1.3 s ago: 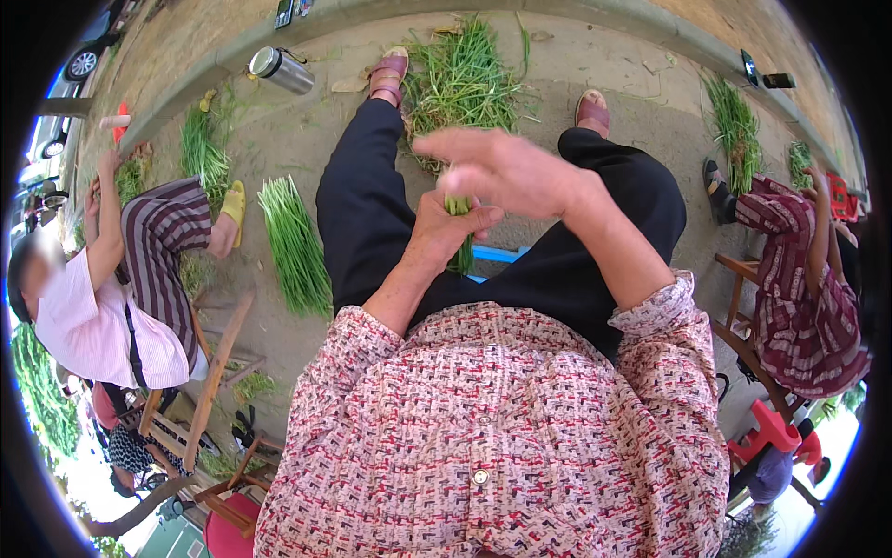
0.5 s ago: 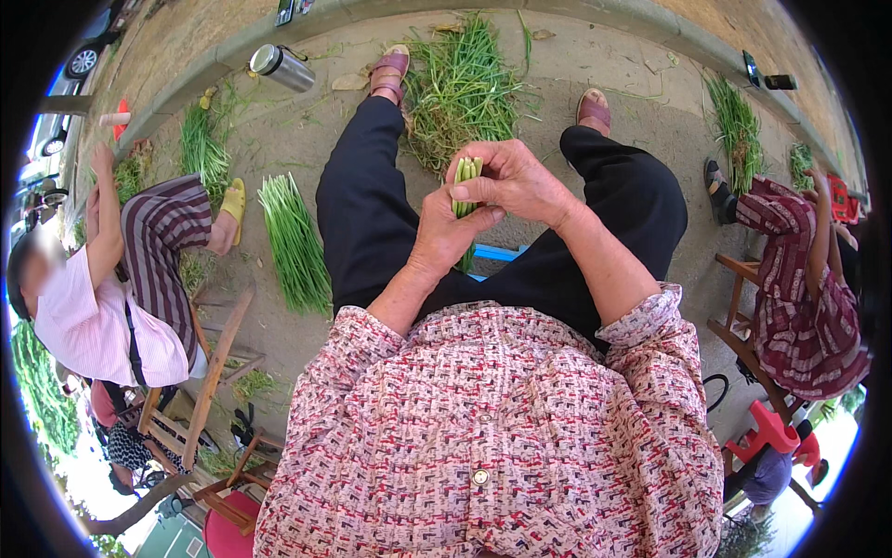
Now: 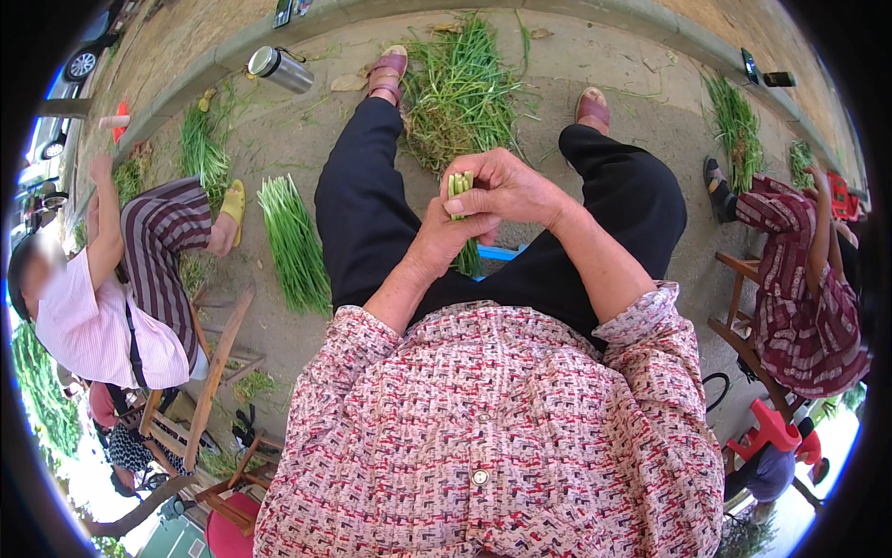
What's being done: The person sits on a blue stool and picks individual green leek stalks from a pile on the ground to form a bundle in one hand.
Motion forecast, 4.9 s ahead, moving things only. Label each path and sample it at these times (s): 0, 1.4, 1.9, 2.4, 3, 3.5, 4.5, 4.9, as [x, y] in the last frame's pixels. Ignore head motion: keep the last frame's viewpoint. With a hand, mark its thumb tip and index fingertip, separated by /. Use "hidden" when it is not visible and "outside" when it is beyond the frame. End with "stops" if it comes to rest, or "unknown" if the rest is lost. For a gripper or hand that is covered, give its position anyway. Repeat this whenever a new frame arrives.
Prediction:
bundle of green leek stalks: [461, 206] [433, 208] [432, 204] [428, 215] [432, 222] [446, 205] [451, 215] [452, 218]
single green leek stalk: hidden hidden [503, 152] [498, 103] [540, 85] [494, 181] [483, 196] [486, 202]
left hand: [493, 216]/[489, 212] [456, 196]/[446, 216] [456, 191]/[447, 212] [452, 199]/[442, 219] [455, 205]/[458, 214] [480, 194]/[476, 170] [479, 199]/[479, 202] [481, 204]/[479, 207]
right hand: [452, 208]/[451, 203] [504, 196]/[498, 190] [495, 151]/[495, 159] [551, 110]/[560, 125] [597, 143]/[598, 154] [532, 183]/[541, 198] [495, 175]/[492, 184] [499, 169]/[494, 176]

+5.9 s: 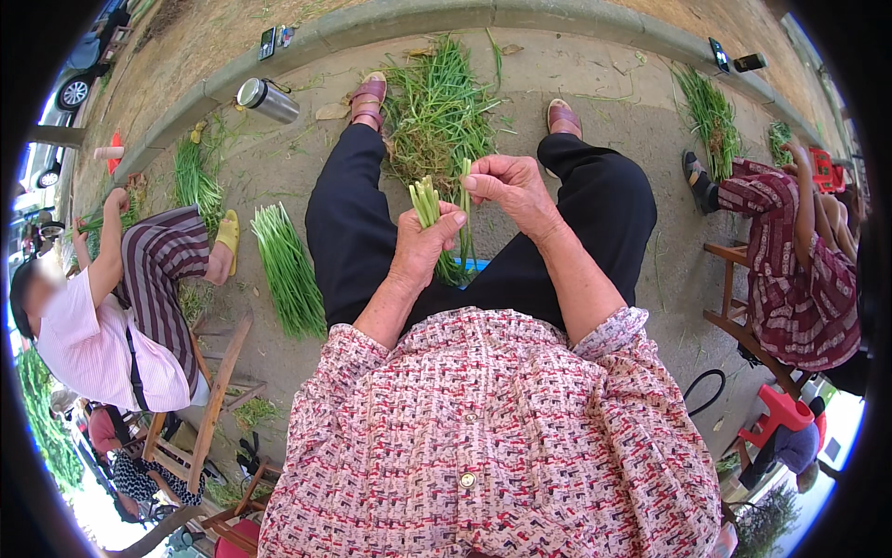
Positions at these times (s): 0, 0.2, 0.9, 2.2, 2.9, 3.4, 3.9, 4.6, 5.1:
left hand: [463, 216]/[461, 217] [464, 215]/[461, 210] [477, 230]/[471, 220] [470, 230]/[468, 239] [478, 232]/[472, 241] [480, 234]/[470, 245] [476, 234]/[470, 244] [476, 233]/[471, 239] [451, 210]/[462, 207]
right hand: [468, 181]/[469, 187] [466, 186]/[470, 195] [454, 202]/[454, 204] [465, 182]/[458, 161] [460, 191]/[460, 185] [463, 192]/[458, 188] [469, 184]/[468, 187] [458, 176]/[458, 173] [476, 159]/[472, 166]

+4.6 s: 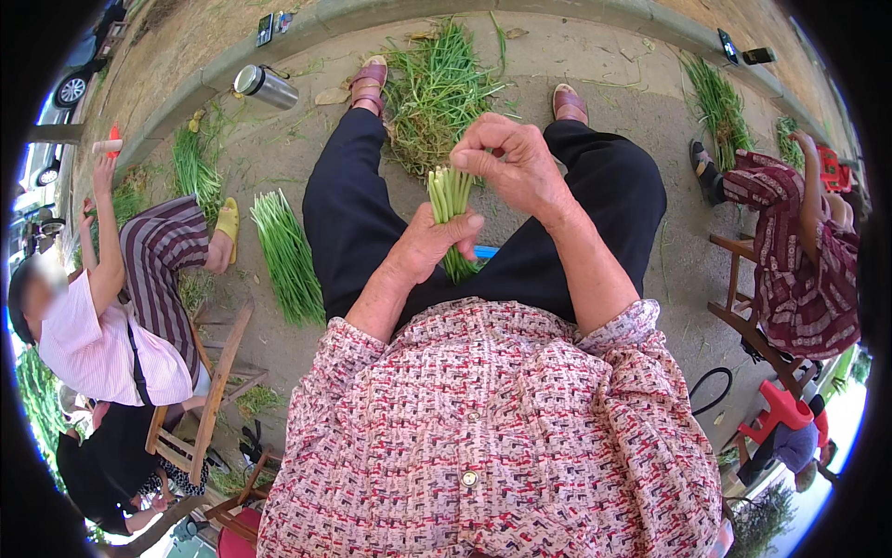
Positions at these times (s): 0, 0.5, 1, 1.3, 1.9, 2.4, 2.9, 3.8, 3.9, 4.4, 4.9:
bundle of green leek stalks: [452, 216] [429, 218] [430, 219] [428, 220] [433, 219] [433, 218] [434, 219] [432, 219] [432, 219] [437, 216] [448, 217]
left hand: [480, 218]/[474, 225] [453, 194]/[465, 191] [452, 190]/[465, 195] [450, 189]/[462, 189] [456, 190]/[462, 193] [457, 191]/[462, 197] [458, 195]/[464, 200] [458, 195]/[466, 198] [458, 194]/[466, 198] [459, 195]/[467, 198] [473, 208]/[474, 215]
right hand: [461, 159]/[461, 156] [480, 142]/[476, 149] [467, 156]/[466, 153] [466, 160]/[463, 157] [467, 171]/[466, 169] [461, 169]/[467, 172] [467, 172]/[467, 175] [477, 160]/[473, 167] [491, 141]/[485, 148] [514, 135]/[509, 108] [489, 187]/[489, 184]

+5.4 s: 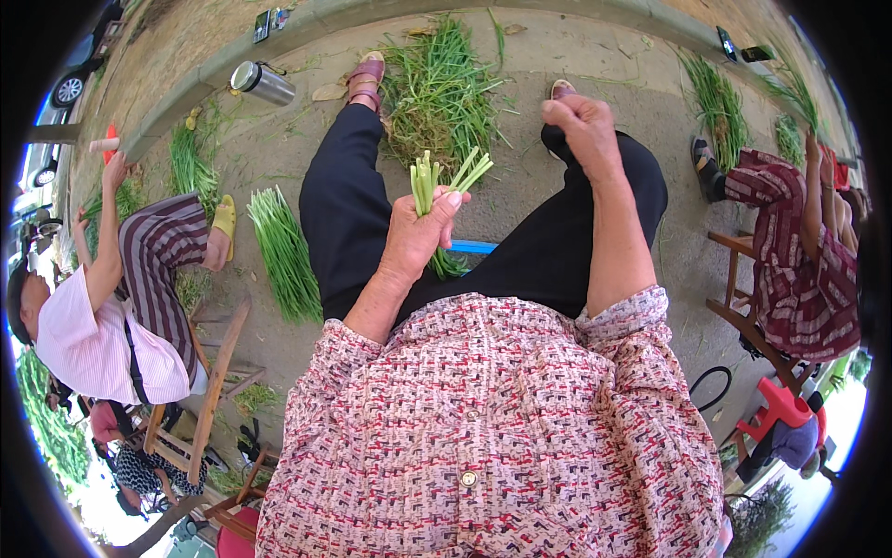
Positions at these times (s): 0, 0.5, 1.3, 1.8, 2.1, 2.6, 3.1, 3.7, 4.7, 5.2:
bundle of green leek stalks: [435, 212] [435, 209] [387, 188] [361, 182] [355, 179] [349, 175] [350, 176] [352, 206] [379, 211] [370, 187]
left hand: [458, 195]/[466, 201] [464, 202]/[467, 202] [298, 165]/[315, 164] [257, 182]/[270, 180] [243, 189]/[255, 187] [229, 200]/[239, 196] [226, 205]/[238, 201] [221, 211]/[232, 210] [349, 175]/[357, 181] [359, 175]/[368, 182]
right hand: [543, 111]/[545, 117] [455, 164]/[445, 159] [559, 97]/[544, 96] [587, 98]/[572, 94] [584, 101]/[572, 96] [541, 124]/[534, 119] [537, 121]/[529, 118] [538, 117]/[529, 116] [507, 171]/[511, 169] [479, 194]/[474, 189]

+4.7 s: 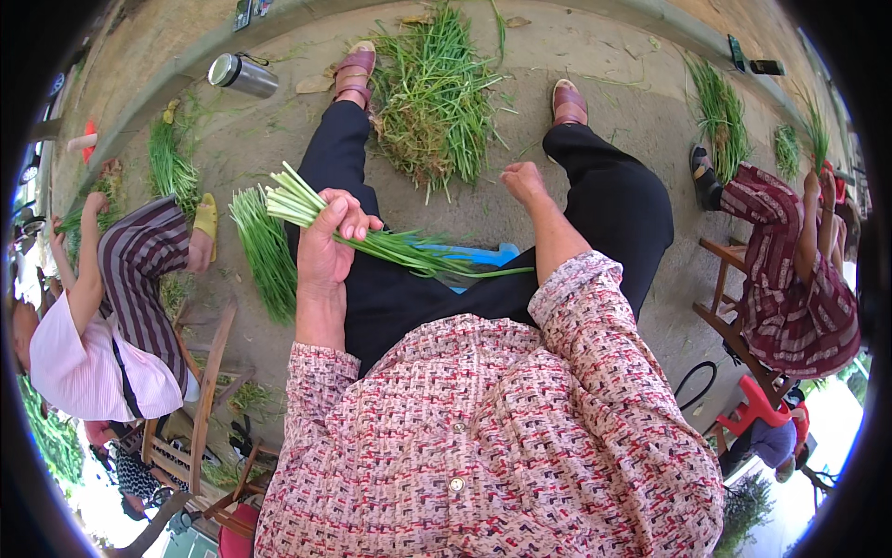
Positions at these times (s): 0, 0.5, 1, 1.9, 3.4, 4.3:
bundle of green leek stalks: [374, 240] [364, 216] [364, 201] [363, 201] [362, 203] [366, 214]
left hand: [341, 201]/[349, 207] [352, 203]/[361, 209] [355, 196]/[370, 207] [362, 199]/[377, 209] [370, 199]/[382, 206] [376, 198]/[384, 204]
right hand: [502, 176]/[506, 173] [471, 196]/[466, 189] [459, 183]/[471, 180] [451, 161]/[471, 158] [469, 187]/[473, 186] [484, 172]/[491, 180]

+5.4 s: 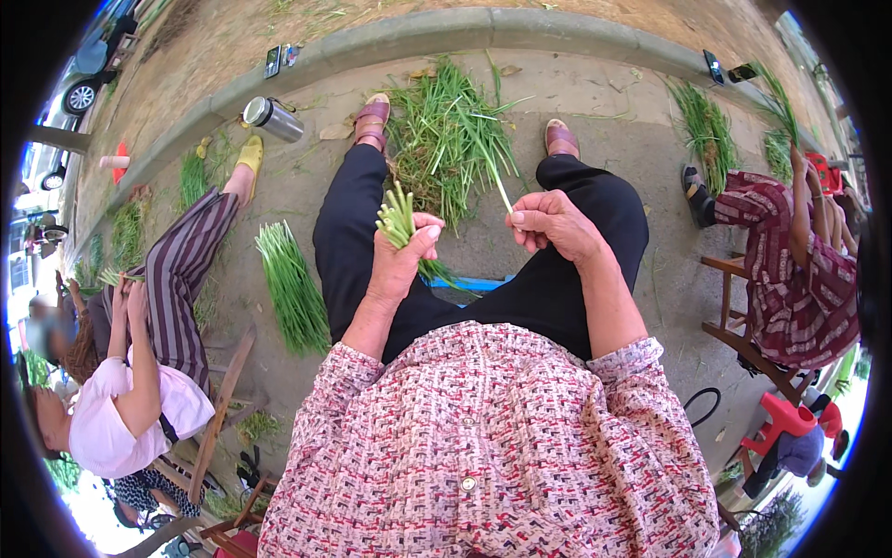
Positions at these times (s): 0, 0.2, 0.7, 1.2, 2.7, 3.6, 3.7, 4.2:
bundle of green leek stalks: [410, 243] [429, 237] [450, 244] [391, 227] [375, 217] [418, 243] stops
single green leek stalk: [493, 167] [470, 198] [462, 223] [368, 202] [311, 218] [434, 223] [437, 225] [447, 239]
left hand: [435, 229]/[436, 223] [456, 235]/[454, 213] [465, 243]/[462, 230] [326, 193]/[330, 200] [265, 222]/[275, 224] [431, 219]/[434, 216] [433, 221]/[434, 218] [443, 228]/[440, 226]
right hand: [513, 216]/[514, 227] [496, 236]/[501, 245] [474, 250]/[479, 260] [551, 159]/[537, 169] [531, 167]/[521, 174] [446, 236]/[446, 231] [446, 238]/[447, 234] [458, 235]/[463, 238]

